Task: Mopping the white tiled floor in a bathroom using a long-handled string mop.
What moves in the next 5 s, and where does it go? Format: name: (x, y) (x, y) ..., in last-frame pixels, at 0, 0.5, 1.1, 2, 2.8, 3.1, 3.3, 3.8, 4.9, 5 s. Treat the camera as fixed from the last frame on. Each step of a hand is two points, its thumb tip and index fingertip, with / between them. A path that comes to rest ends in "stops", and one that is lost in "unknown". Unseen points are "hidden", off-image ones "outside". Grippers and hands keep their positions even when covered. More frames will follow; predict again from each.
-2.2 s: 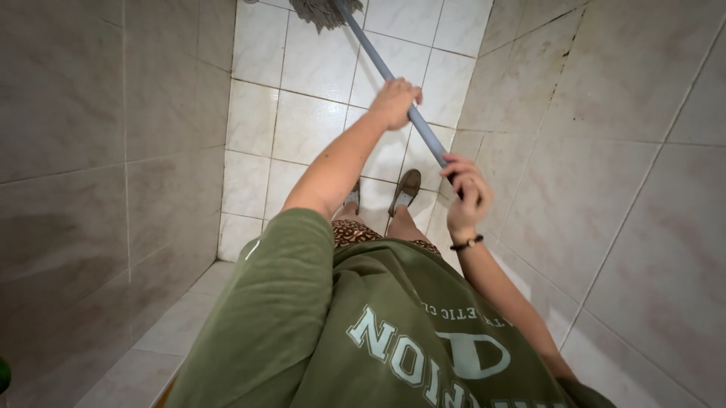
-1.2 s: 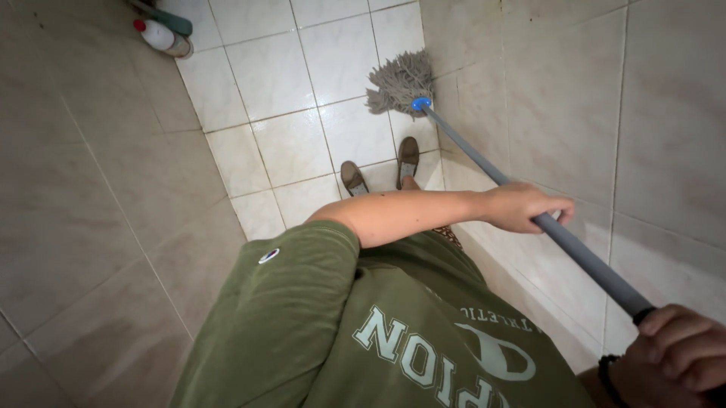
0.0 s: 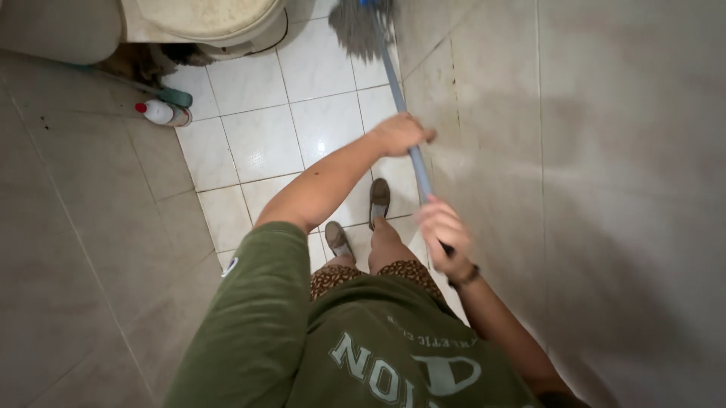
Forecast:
string mop with grey handle: (398, 97) (381, 47) (387, 168) (395, 253) (370, 77) (356, 59) (363, 82) (358, 201) (349, 124) (345, 81)
left hand: (416, 151)/(427, 147) (398, 101)/(400, 93) (450, 232)/(440, 222) (459, 303)/(454, 295) (389, 123)/(396, 116) (378, 109)/(376, 102) (383, 135)/(386, 130) (405, 265)/(398, 248) (366, 172)/(380, 159) (365, 142)/(380, 126)
right hand: (428, 230)/(427, 235) (402, 153)/(400, 160) (461, 340)/(459, 343) outside (398, 171)/(396, 174) (374, 149)/(374, 154) (386, 183)/(384, 187) (389, 350)/(394, 351) (354, 237)/(357, 240) (357, 200)/(357, 201)

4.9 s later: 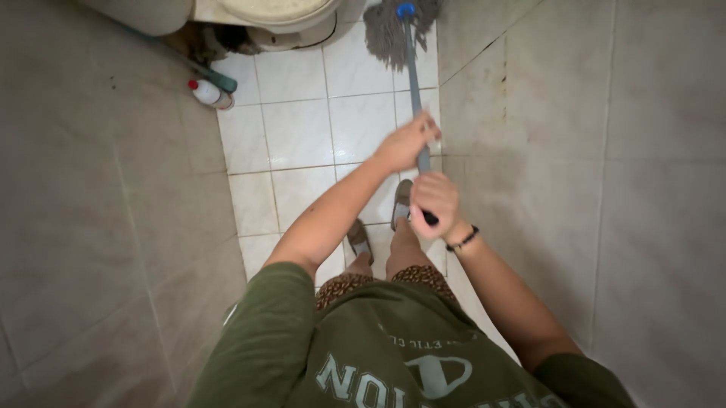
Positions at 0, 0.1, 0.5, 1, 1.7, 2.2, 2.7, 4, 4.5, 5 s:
string mop with grey handle: (415, 97) (416, 57) (423, 26) (401, 131) (287, 248) (287, 244) (430, 231) (317, 247) (317, 227) (428, 222)
left hand: (417, 153)/(434, 141) (419, 124)/(437, 108) (419, 86)/(433, 70) (432, 172)/(429, 164) (357, 257)/(346, 254) (357, 244)/(348, 241) (514, 254)/(505, 247) (386, 231)/(377, 233) (378, 212)/(375, 208) (501, 237)/(495, 234)
right hand: (414, 202)/(417, 205) (419, 167)/(420, 168) (426, 108)/(426, 114) (434, 258)/(440, 262) (373, 398)/(384, 387) (407, 359)/(417, 344) (705, 386)/(676, 378) (469, 331)/(479, 333) (480, 252)/(480, 266) outside/(718, 330)

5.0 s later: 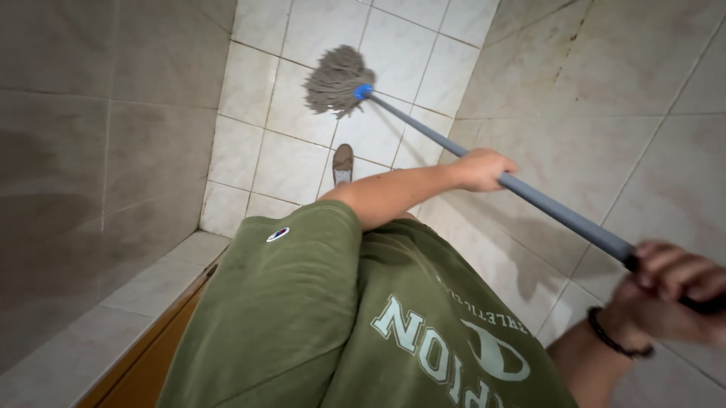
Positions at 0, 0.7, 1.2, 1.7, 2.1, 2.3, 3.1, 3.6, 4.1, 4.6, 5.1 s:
string mop with grey handle: (446, 143) (487, 167) (416, 132) (323, 88) (365, 108) (421, 128) (486, 167) (411, 119) (303, 60) (382, 82) (501, 142)
left hand: (505, 184)/(500, 180) (530, 224)/(529, 215) (463, 171)/(468, 162) (377, 115)/(375, 111) (420, 140)/(417, 136) (478, 167)/(474, 161) (522, 221)/(523, 214) (456, 167)/(456, 161) (356, 94)/(352, 90) (425, 115)/(434, 102) (548, 190)/(554, 169)
right hand: outside/(678, 294) (684, 386)/(658, 351) (640, 260)/(623, 264) (483, 154)/(468, 163) (569, 189)/(544, 206) (681, 247)/(634, 258) (704, 357)/(665, 360) (604, 277)/(583, 288) (435, 144)/(433, 161) (563, 194)/(539, 213) outside/(686, 326)

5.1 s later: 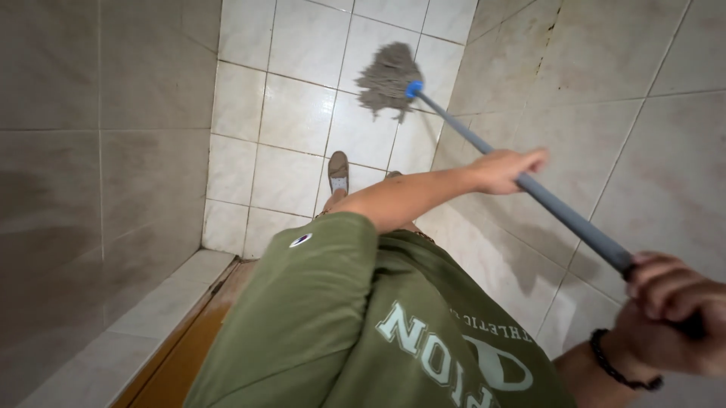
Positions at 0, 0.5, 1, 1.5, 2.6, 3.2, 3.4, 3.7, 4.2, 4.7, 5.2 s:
string mop with grey handle: (476, 142) (471, 145) (393, 118) (297, 95) (491, 160) (464, 153) (435, 144) (361, 118) (292, 98) (391, 122) (488, 160)
left hand: (530, 185)/(534, 164) (525, 193)/(528, 180) (454, 148)/(453, 136) (362, 105)/(363, 90) (545, 207)/(555, 199) (509, 196)/(517, 190) (487, 181)/(493, 173) (421, 142)/(426, 133) (350, 116)/(356, 107) (441, 154)/(451, 150) (530, 204)/(539, 199)
right hand: (722, 304)/(670, 315) (692, 298)/(654, 306) (630, 214)/(594, 226) (494, 107)/(479, 126) outside/(709, 353) (702, 361)/(670, 321) (715, 330)/(681, 293) (630, 203)/(604, 204) (484, 140)/(469, 152) (669, 233)/(620, 249) outside/(704, 354)

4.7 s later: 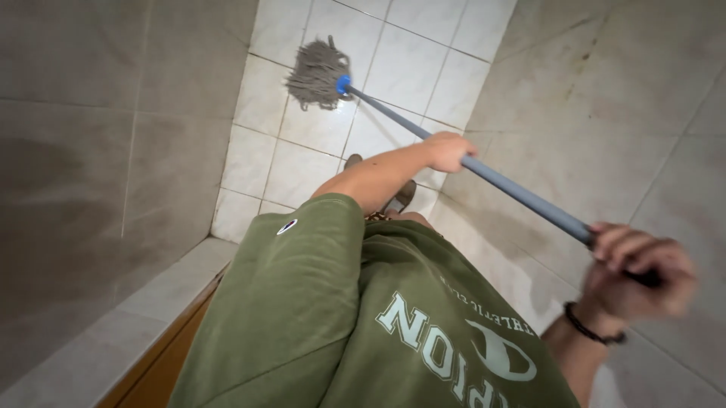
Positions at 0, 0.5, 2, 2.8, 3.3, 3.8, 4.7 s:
string mop with grey handle: (416, 130) (506, 177) (339, 94) (465, 146) (512, 164) (458, 140) (338, 76)
left hand: (460, 166)/(469, 163) (542, 223)/(552, 220) (388, 120)/(387, 105) (506, 191)/(507, 191) (529, 213)/(532, 214) (491, 187)/(492, 186) (385, 108)/(386, 102)
right hand: (682, 265)/(632, 276) outside/(703, 386) (539, 140)/(519, 154) outside/(680, 331) (698, 351)/(666, 363) (674, 325)/(646, 331) (493, 162)/(483, 175)

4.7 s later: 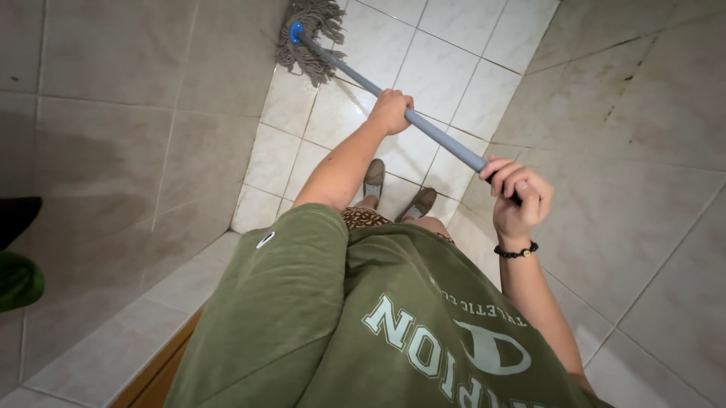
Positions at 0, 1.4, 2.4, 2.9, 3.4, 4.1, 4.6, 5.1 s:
string mop with grey handle: (369, 86) (560, 159) (448, 39) (508, 120) (553, 185) (486, 158) (375, 109) (410, 138)
left hand: (410, 117)/(412, 112) (570, 216)/(575, 212) (462, 93)/(467, 79) (551, 194)/(540, 183) (595, 252)/(593, 245) (532, 209)/(534, 204) (425, 137)/(423, 133) (462, 171)/(458, 166)
right hand: (521, 184)/(509, 195) outside (540, 153)/(523, 147) (711, 304)/(665, 301) outside/(725, 406) outside/(702, 336) (567, 185)/(544, 191) (628, 250)/(595, 259)

